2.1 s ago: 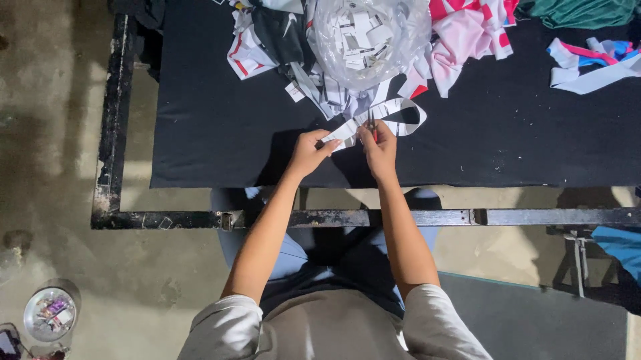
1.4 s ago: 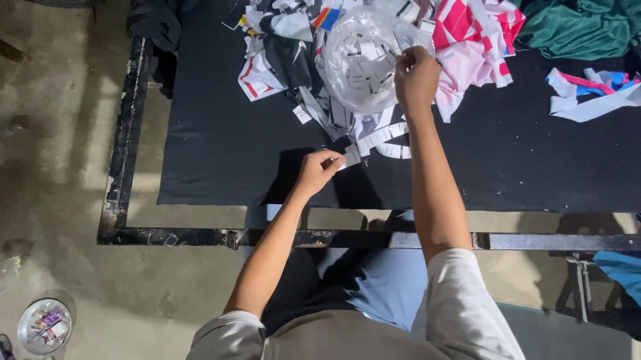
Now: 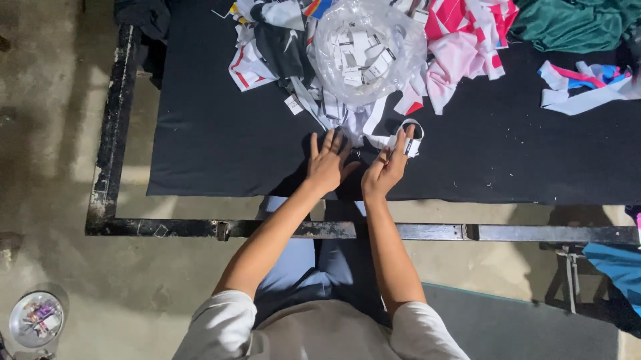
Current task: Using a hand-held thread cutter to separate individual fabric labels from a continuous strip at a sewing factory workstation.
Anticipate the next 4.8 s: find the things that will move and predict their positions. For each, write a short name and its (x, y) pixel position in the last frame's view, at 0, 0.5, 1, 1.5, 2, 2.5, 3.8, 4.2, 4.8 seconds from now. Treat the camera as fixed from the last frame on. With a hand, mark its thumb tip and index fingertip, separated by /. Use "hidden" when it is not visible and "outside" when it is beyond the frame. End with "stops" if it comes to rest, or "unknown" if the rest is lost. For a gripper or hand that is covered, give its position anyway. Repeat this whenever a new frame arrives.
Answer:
white printed label strip: (401, 142) (410, 143) stops
crumpled white fabric scrap: (354, 124) (362, 112) (364, 107) (358, 113) (358, 109) (360, 116) (361, 117) (366, 122) (371, 113)
left hand: (359, 164)/(350, 144) (360, 120)/(358, 111) (361, 105)/(359, 111) (372, 146)/(357, 133) (363, 117)/(363, 120) (362, 130)/(358, 136) (351, 124)/(352, 121) (352, 134)/(353, 130) (355, 114)/(364, 103)
right hand: (389, 149)/(403, 128) (391, 148)/(399, 126) (382, 149)/(388, 126) (382, 150)/(385, 128) (381, 149)/(384, 126) (381, 149)/(383, 127) stops

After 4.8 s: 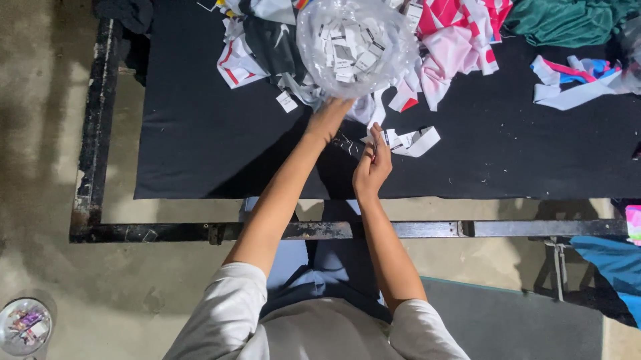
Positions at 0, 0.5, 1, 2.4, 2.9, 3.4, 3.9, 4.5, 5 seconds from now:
white printed label strip: (406, 141) (405, 140) (405, 140) (384, 138) (375, 137) (354, 128) (343, 134) (351, 149) (350, 143)
thread cutter snips: (370, 152) (371, 149) (374, 150) (335, 156) (338, 159) (386, 146) (402, 150) (394, 157) (392, 155)
crumpled white fabric scrap: (363, 109) (358, 122) (361, 111) stops
left hand: (346, 110)/(355, 98) (338, 132)/(339, 128) (348, 126)/(350, 123) (325, 157)/(328, 121) (321, 160)/(330, 151) (295, 130)/(301, 140) (256, 127)/(262, 127) (271, 129)/(277, 133) (283, 126)/(290, 130)
right hand: (372, 146)/(372, 127) (373, 148)/(370, 128) (376, 148)/(374, 129) (328, 155)/(329, 135) (330, 159)/(333, 136) (371, 138)/(394, 117) (390, 141)/(419, 126) (390, 149)/(420, 135) (389, 146)/(421, 131)

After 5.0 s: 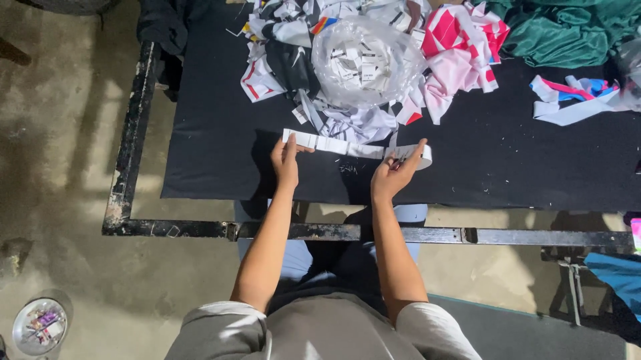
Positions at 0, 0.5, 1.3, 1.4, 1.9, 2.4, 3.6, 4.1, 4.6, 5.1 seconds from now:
white printed label strip: (359, 150) (345, 173) (348, 156) (348, 157) (355, 154) (356, 152) (357, 151) (357, 148) (360, 134) (359, 132)
thread cutter snips: (397, 162) (366, 165) (327, 180) (327, 179) (325, 179) (325, 174) (331, 166) (329, 163) (395, 144) (411, 145)
left hand: (299, 134)/(305, 138) (316, 142)/(311, 139) (317, 144)/(316, 140) (319, 143)/(318, 139) (323, 150)/(321, 145) (319, 147)/(319, 144) (325, 151)/(324, 148) (324, 152)/(325, 148) (311, 142)/(313, 144) (272, 137)/(275, 143)
right hand: (395, 154)/(423, 140) (362, 158)/(369, 141) (327, 179)/(332, 146) (328, 178)/(331, 145) (326, 178)/(330, 144) (329, 176)/(330, 140) (331, 169)/(330, 140) (332, 168)/(332, 137) (384, 143)/(410, 118) (409, 138)/(436, 122)

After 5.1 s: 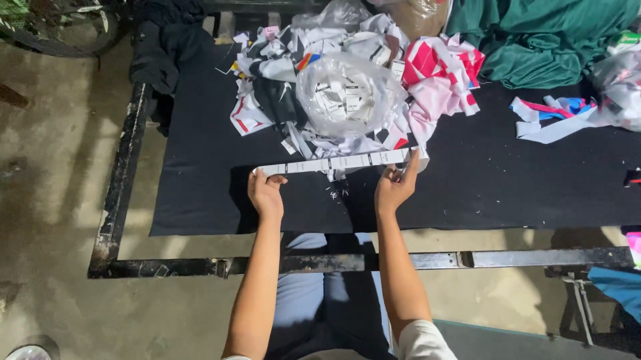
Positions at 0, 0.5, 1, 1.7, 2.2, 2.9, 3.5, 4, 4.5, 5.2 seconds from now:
white printed label strip: (346, 162) (348, 163) (352, 162) (369, 169) (363, 169) (371, 167) (354, 161) (364, 169) (372, 172) (380, 181)
thread cutter snips: (398, 173) (398, 176) (402, 173) (329, 188) (322, 193) (347, 176) (402, 172) (331, 184) (349, 175) (364, 169)
left hand: (259, 171)/(263, 176) (260, 168)/(265, 172) (266, 165)/(270, 167) (310, 178)/(308, 174) (302, 174)/(301, 172) (314, 165)/(313, 163) (285, 158)/(283, 155) (312, 167)/(311, 161) (334, 185)/(325, 158) (333, 183)/(331, 169)
right hand: (395, 166)/(420, 149) (400, 168)/(424, 153) (401, 170)/(433, 154) (335, 193)/(328, 164) (325, 199)/(317, 169) (350, 177)/(359, 145) (404, 174)/(428, 153) (320, 183)/(333, 155) (333, 176)/(336, 179) (339, 169)/(347, 177)

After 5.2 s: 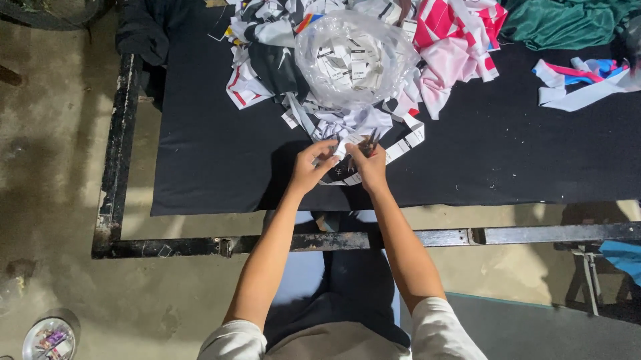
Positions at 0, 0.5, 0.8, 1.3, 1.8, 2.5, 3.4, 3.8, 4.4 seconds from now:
thread cutter snips: (372, 142) (370, 140) (371, 140) (341, 139) (343, 148) (340, 154) stops
left hand: (339, 158)/(336, 143) (341, 165)/(346, 152) (342, 168)/(347, 154) (323, 148)/(319, 129) (325, 150)/(322, 134) (332, 158)/(333, 142) stops
right hand: (345, 143)/(354, 151) (348, 143)/(354, 151) (351, 142)/(356, 141) (349, 150)/(344, 139) (350, 143)/(353, 164) (342, 146)/(349, 167) (342, 148)/(346, 163) (347, 145)/(352, 167) (342, 147)/(345, 163)

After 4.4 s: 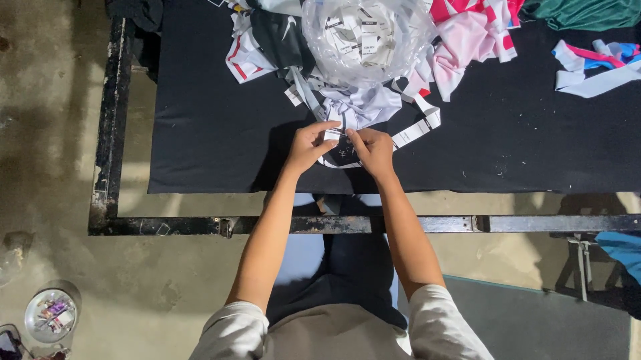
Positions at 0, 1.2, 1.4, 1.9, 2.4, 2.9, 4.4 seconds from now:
thread cutter snips: (343, 134) (342, 133) (341, 134) (341, 133) (339, 134) (339, 135) (372, 115)
right hand: (349, 128)/(351, 145) (347, 129)/(348, 137) (346, 131)/(347, 139) (347, 131)/(347, 137) (345, 132)/(347, 139) (342, 132)/(345, 141) (367, 123)/(358, 114)

